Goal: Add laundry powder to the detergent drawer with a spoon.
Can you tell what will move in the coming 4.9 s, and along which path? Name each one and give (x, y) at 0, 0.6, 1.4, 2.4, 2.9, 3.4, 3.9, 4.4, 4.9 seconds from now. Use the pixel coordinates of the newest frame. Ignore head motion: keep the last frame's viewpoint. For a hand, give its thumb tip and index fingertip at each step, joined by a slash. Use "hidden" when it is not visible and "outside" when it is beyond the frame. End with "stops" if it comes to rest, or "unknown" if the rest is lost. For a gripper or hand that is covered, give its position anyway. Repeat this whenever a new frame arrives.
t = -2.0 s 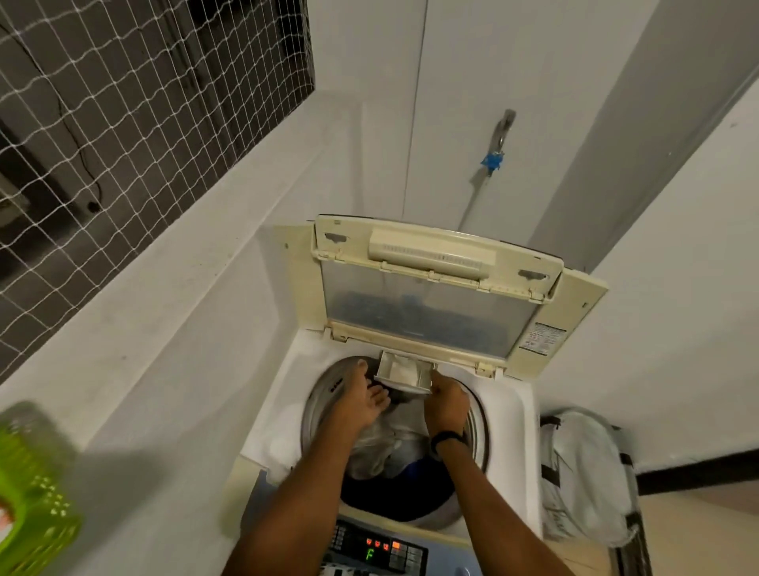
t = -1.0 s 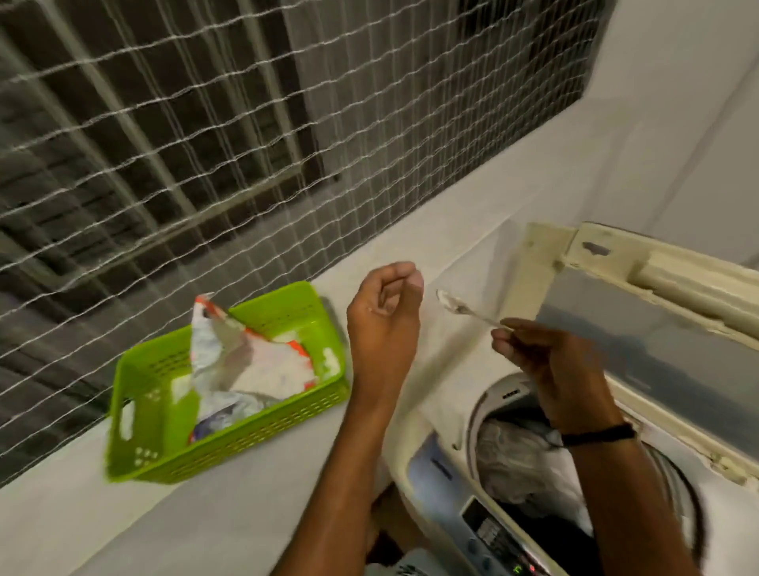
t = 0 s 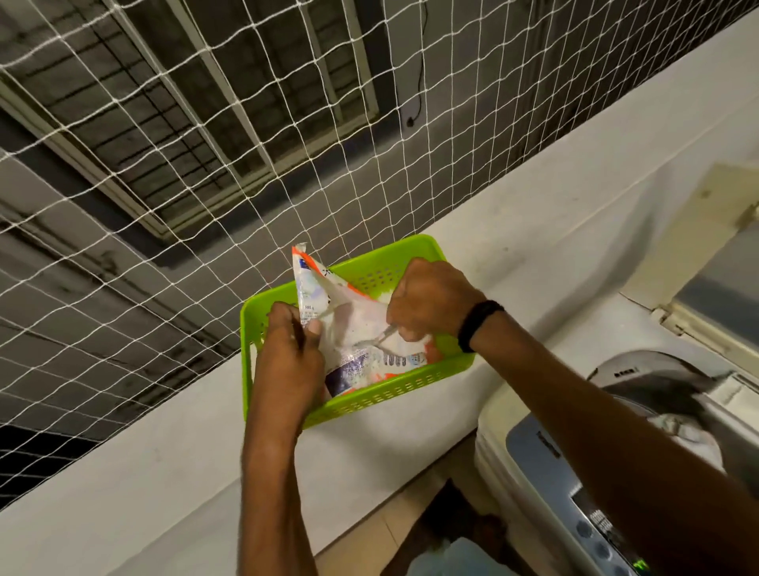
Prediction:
metal spoon: (379, 338) (368, 331) (408, 300) outside outside outside outside (705, 303) (444, 311)
left hand: (317, 319)/(313, 326) (320, 328)/(314, 334) (324, 291)/(312, 262) (733, 298)/(757, 279) (714, 382)/(701, 389) (717, 388)/(707, 396) (719, 339)/(711, 330) (622, 241)/(624, 224) (324, 289)/(322, 286)
right hand: (400, 309)/(407, 313) (417, 303)/(413, 316) (489, 300)/(463, 298) outside outside unknown

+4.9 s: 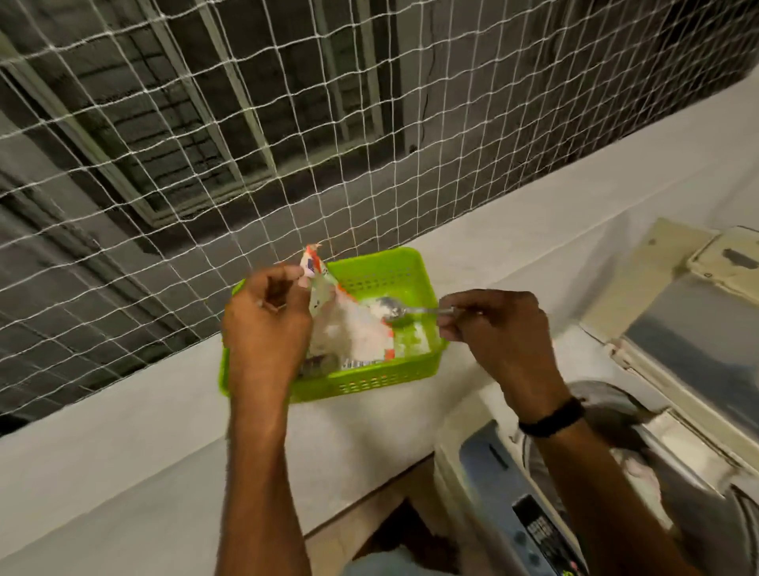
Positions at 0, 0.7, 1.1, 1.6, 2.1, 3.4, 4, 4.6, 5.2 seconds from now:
metal spoon: (409, 310) (360, 323) (335, 330) (360, 306) (381, 298) (743, 453) (721, 459) (633, 333) (360, 325)
left hand: (305, 277)/(304, 274) (298, 324)/(294, 337) (286, 321)/(285, 324) (284, 327)/(290, 296) (289, 300)/(284, 267) (660, 397)/(667, 405) (656, 400)/(646, 414) (587, 281)/(587, 278) (294, 275)/(287, 267)
right hand: (460, 314)/(441, 305) (356, 320)/(362, 334) (379, 313)/(367, 324) (424, 308)/(403, 307) (446, 307)/(424, 301) outside (746, 504)/(742, 469) (711, 379)/(692, 361) (384, 314)/(380, 322)

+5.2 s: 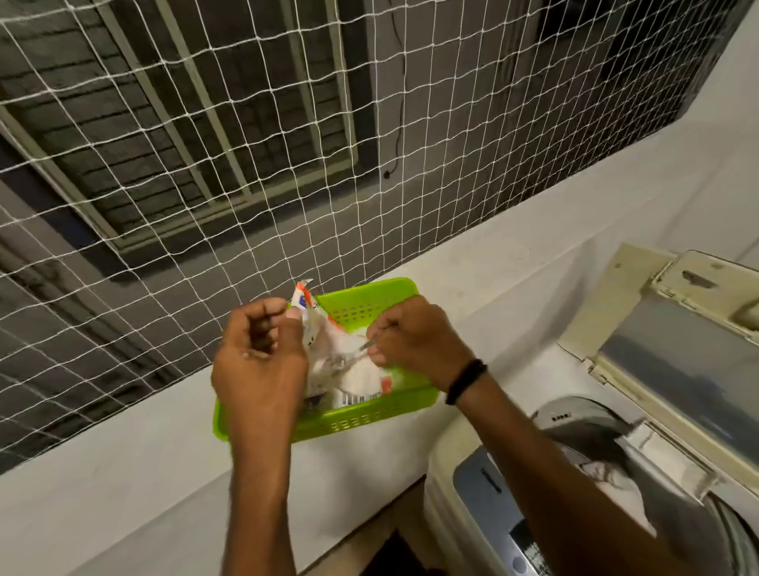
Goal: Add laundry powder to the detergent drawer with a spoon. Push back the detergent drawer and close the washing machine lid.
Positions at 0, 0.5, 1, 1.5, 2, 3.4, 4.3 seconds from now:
metal spoon: (353, 354) (387, 377) (387, 377) hidden hidden hidden hidden
white detergent drawer: (668, 461) (668, 461) (668, 461) (668, 460) (658, 457) (670, 452) (729, 432)
left hand: (290, 308)/(283, 300) (377, 301)/(375, 292) (639, 448)/(633, 435) (653, 454)/(644, 458) (648, 450)/(642, 449) (666, 435)/(661, 434) (739, 358)/(728, 349)
right hand: (378, 343)/(374, 351) (483, 342)/(468, 342) (685, 485)/(677, 492) (680, 489)/(670, 492) (672, 479)/(669, 485) (698, 460)/(683, 475) outside

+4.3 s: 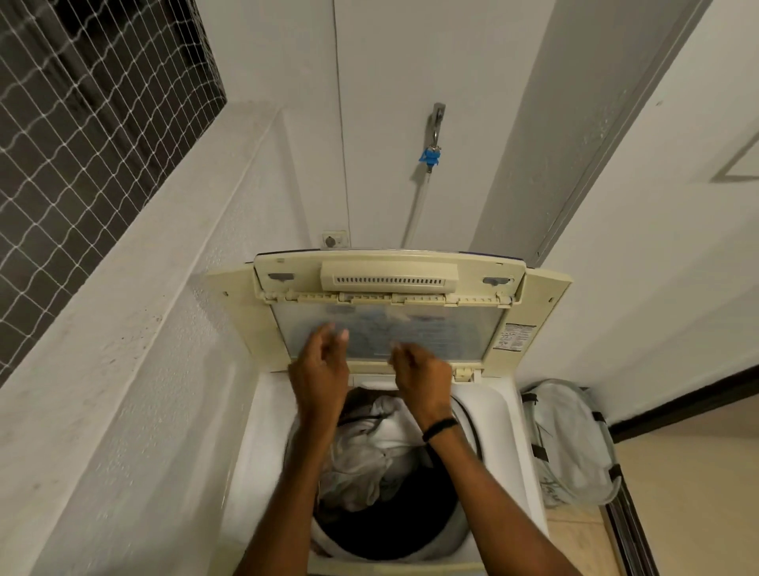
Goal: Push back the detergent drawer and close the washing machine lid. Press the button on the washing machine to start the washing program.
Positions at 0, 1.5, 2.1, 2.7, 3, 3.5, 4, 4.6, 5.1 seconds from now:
folding washing machine lid: (388, 315) (384, 441) stops
left hand: (340, 328)/(333, 322) (379, 565)/(343, 560) outside/(343, 544) outside outside outside stops
right hand: (397, 341)/(397, 349) (395, 547)/(413, 559) outside/(412, 554) outside outside outside outside outside outside

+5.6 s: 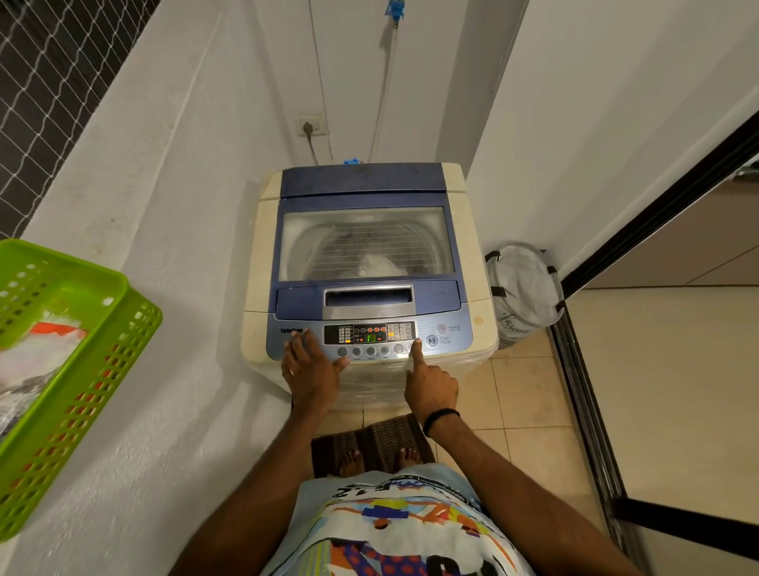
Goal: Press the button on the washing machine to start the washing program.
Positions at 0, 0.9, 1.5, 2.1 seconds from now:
right hand: (414, 374)/(425, 337) (427, 370)/(435, 334) (428, 370)/(436, 335) (436, 357)/(432, 338)

